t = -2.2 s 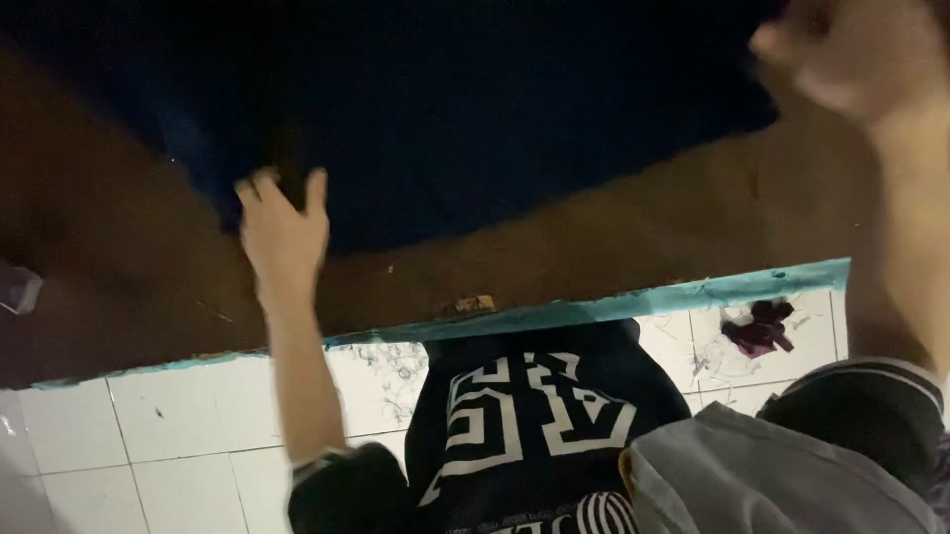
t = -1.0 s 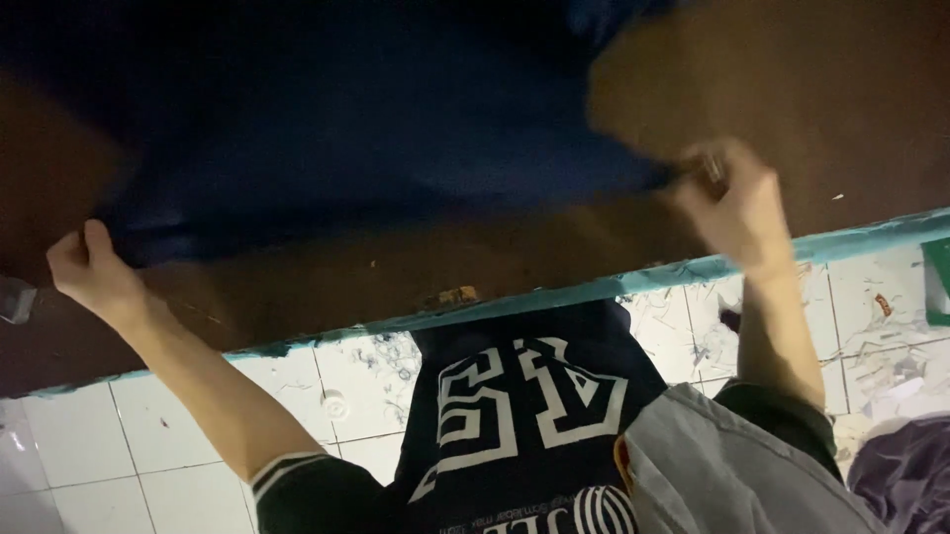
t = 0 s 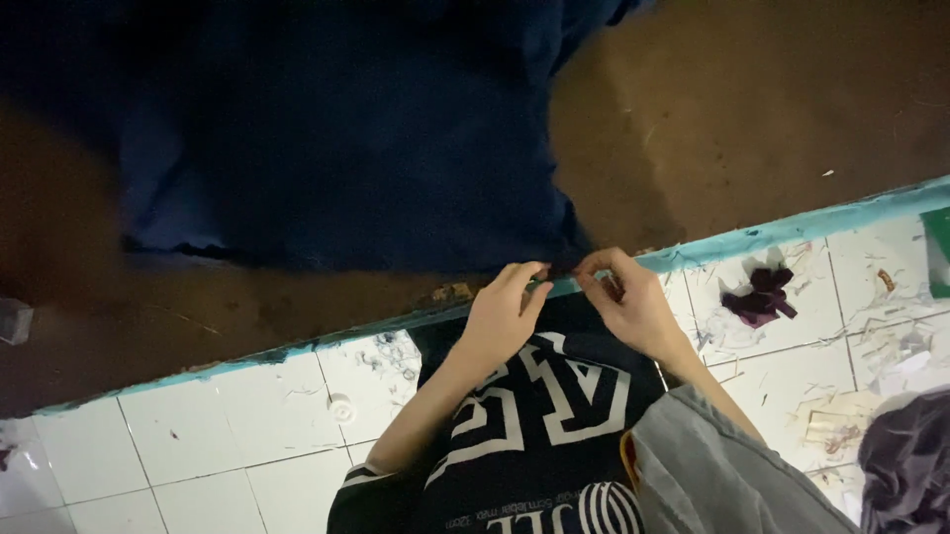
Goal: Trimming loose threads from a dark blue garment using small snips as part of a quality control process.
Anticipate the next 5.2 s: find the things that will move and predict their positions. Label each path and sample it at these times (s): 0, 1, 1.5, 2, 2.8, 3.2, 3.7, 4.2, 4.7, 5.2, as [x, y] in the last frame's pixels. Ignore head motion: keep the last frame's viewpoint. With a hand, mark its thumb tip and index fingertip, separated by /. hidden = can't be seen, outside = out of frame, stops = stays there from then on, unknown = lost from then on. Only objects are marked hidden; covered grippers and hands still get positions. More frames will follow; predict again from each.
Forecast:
dark blue long-sleeved garment: [349, 104] [329, 99] [327, 105] [334, 104] stops
small yellow-handled thread snips: [609, 282] [591, 275] [560, 249] [542, 220] [556, 270] [550, 265] [560, 265] [567, 267] [563, 261] [561, 261]
dark loose thread: hidden [461, 276] [476, 282] [482, 275] [478, 282] [481, 283] [480, 284] [480, 290] [484, 294] [488, 295]
left hand: [548, 283]/[548, 268] [464, 247]/[470, 253] [493, 259]/[493, 266] [501, 247]/[500, 252] [503, 260]/[501, 261] [509, 260]/[507, 262] [509, 263]/[505, 264] [503, 274]/[500, 279] [507, 286]/[501, 288] [509, 289]/[504, 291]
right hand: [583, 278]/[581, 274] [580, 297]/[587, 266] [530, 246]/[523, 221] [510, 230]/[513, 218] [539, 288]/[548, 272] [539, 273]/[550, 262] stops

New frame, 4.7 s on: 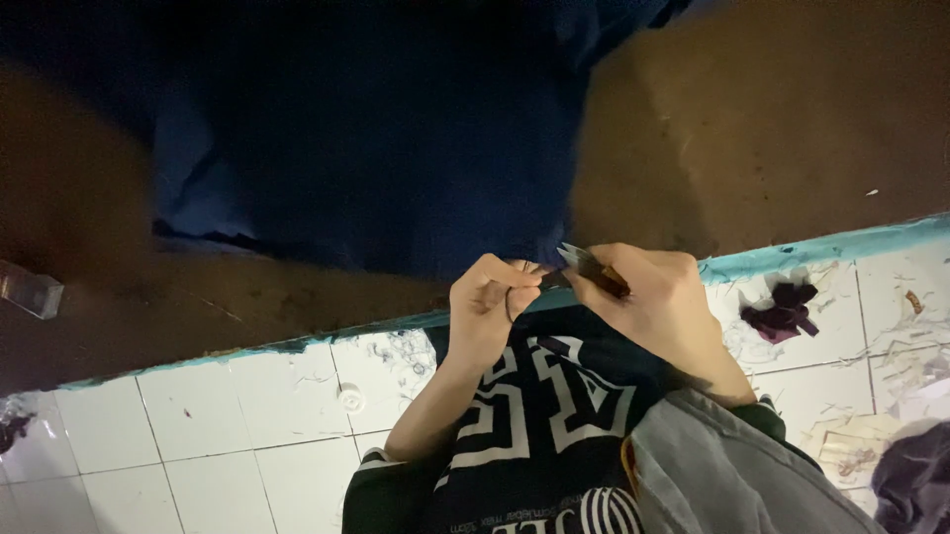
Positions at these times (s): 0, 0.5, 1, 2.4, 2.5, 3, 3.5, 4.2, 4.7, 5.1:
small yellow-handled thread snips: [592, 268] [590, 268] [613, 268] [610, 230] [608, 227] [612, 228] [581, 266] [581, 261] [583, 260] [625, 256]
dark loose thread: [508, 297] [511, 298] [507, 293] [537, 252] [533, 250] [509, 260] [515, 266] [519, 272] [543, 267] [536, 272]
left hand: [531, 289]/[525, 291] [532, 292]/[528, 294] [535, 279]/[530, 286] [539, 256]/[543, 250] [531, 256]/[537, 249] [523, 264]/[535, 247] [526, 268]/[527, 265] [535, 274]/[537, 270] [550, 275]/[551, 272] [525, 295]/[532, 283]
right hand: [577, 281]/[589, 264] [573, 284]/[584, 267] [575, 273]/[593, 239] [578, 225]/[565, 239] [576, 230]/[566, 241] [573, 236]/[567, 225] [579, 265]/[586, 252] [587, 252]/[587, 248] [587, 254]/[591, 249] [602, 253]/[613, 234]

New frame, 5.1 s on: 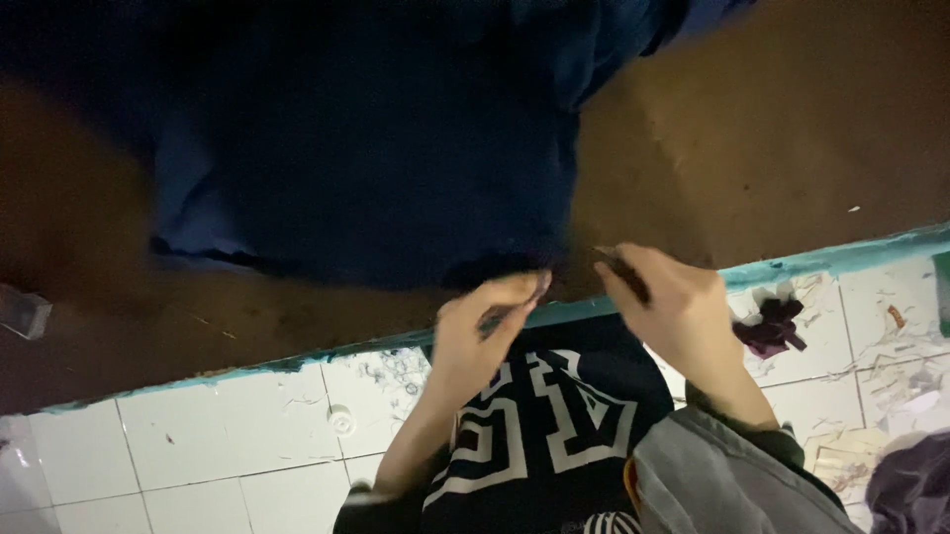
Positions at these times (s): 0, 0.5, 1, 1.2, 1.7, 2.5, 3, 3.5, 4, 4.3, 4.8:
dark blue long-sleeved garment: [371, 111] [371, 111] [367, 117] [391, 98] [436, 107] [448, 108] [445, 109] [449, 110] [449, 111] stops
small yellow-handled thread snips: [623, 271] [621, 271] [640, 245] [747, 158] [799, 98] [790, 100] stops
left hand: [527, 310]/[533, 298] [299, 479]/[267, 503] [334, 269]/[328, 267] [400, 283]/[393, 281] [309, 425]/[322, 423] [446, 297]/[452, 292] [496, 256]/[496, 232] [485, 237]/[494, 232] [426, 272]/[435, 276] [365, 354]/[372, 358] [243, 413]/[211, 401]
right hand: [600, 269]/[612, 251] [593, 287]/[603, 238] [620, 248]/[625, 230] [734, 155]/[743, 159] [795, 105]/[806, 106] [782, 104]/[790, 98] [782, 94]/[796, 102] [781, 105]/[790, 102] [782, 102]/[791, 96] [789, 107]/[796, 98] [787, 113]/[792, 103]

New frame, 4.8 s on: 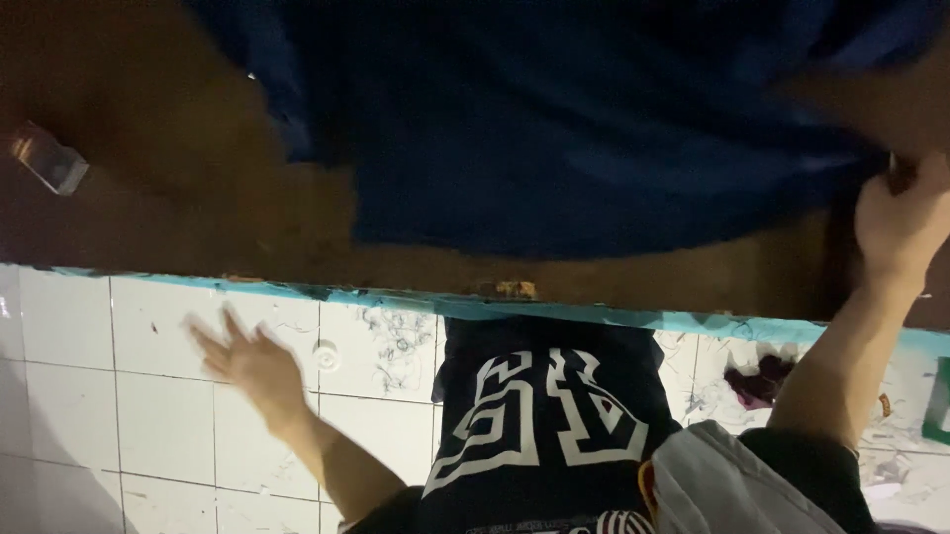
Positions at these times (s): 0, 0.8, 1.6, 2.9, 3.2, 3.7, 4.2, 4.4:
dark blue long-sleeved garment: [534, 89] [623, 77] [629, 81] [637, 79] [634, 82] [634, 84] stops
small yellow-handled thread snips: [900, 174] [759, 250] [686, 250] [643, 292] [643, 289] [652, 291] [642, 290] [652, 299]
left hand: [261, 330]/[232, 310] [549, 267]/[552, 244] [591, 295]/[603, 276] [607, 274]/[602, 245] stops
right hand: [890, 182]/[901, 173] [730, 251]/[730, 209] [646, 241]/[642, 263] [618, 303]/[632, 282] [620, 296]/[627, 289] [624, 294]/[630, 298] [614, 301]/[626, 294] [623, 295]/[629, 298]

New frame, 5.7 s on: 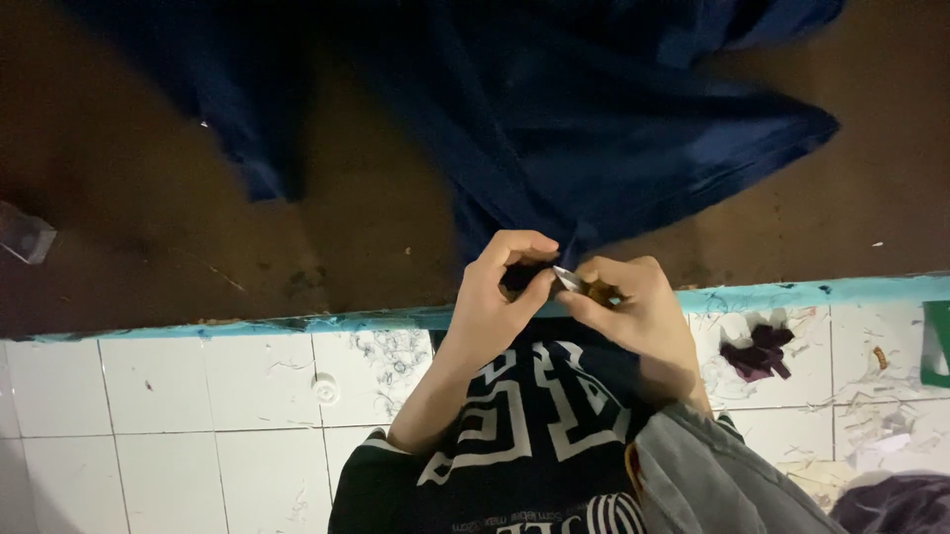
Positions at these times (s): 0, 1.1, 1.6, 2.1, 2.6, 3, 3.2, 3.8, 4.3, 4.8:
small yellow-handled thread snips: [588, 289] [588, 315] [590, 272] [647, 245] [557, 275] [785, 139] [772, 144] hidden hidden [604, 277]
left hand: [551, 273]/[552, 243] [530, 255]/[527, 225] [525, 260]/[527, 212] [430, 248]/[428, 239] [455, 227]/[452, 209] [284, 274]/[251, 254] [272, 292]/[254, 269] [511, 299]/[513, 260] [533, 255]/[543, 229] [556, 263]/[541, 235]
right hand: [563, 295]/[578, 300] [563, 323]/[568, 309] [552, 274]/[560, 252] [606, 234]/[593, 239] [508, 283]/[502, 240] [771, 140]/[811, 96] [753, 146]/[778, 147] outside/[830, 18] [579, 282]/[586, 254] [568, 289]/[584, 248]

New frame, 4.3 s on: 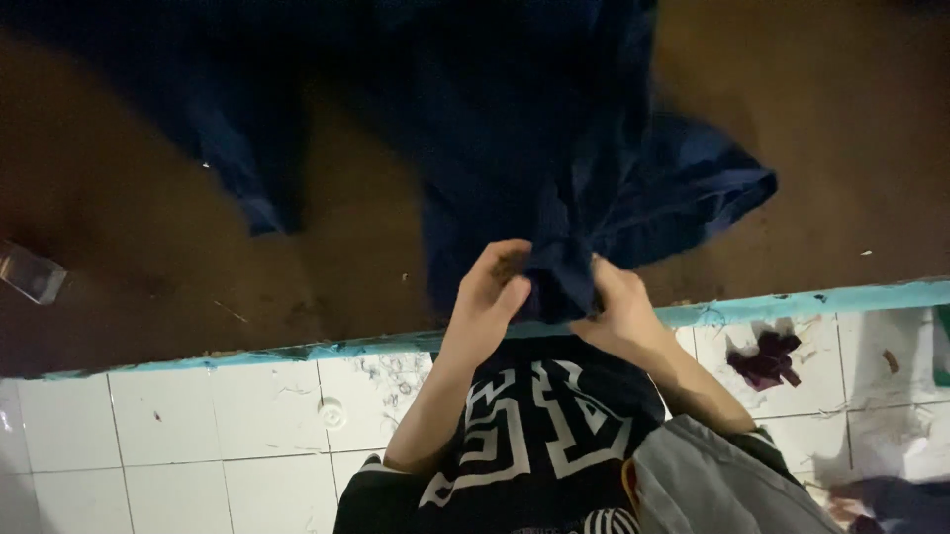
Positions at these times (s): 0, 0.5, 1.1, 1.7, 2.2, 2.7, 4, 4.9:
dark blue long-sleeved garment: [520, 111] [526, 110] [529, 112] [526, 121] [517, 127] [518, 132] [526, 134] [512, 128]
small yellow-handled thread snips: hidden [593, 296] [596, 301] [612, 298] [598, 288] [614, 279] [552, 289] [610, 246]
left hand: [524, 276]/[533, 251] [546, 283]/[530, 257] [517, 276]/[526, 263] [490, 253]/[499, 246] [504, 253]/[518, 236] [543, 303]/[553, 284] [518, 280]/[521, 284] [434, 292]/[420, 280]
right hand: [571, 301]/[577, 273] [560, 309]/[572, 268] [569, 282]/[573, 274] [595, 268]/[580, 273] [606, 252]/[590, 263] [632, 243]/[618, 246] [550, 297]/[557, 289] [580, 257]/[572, 251]

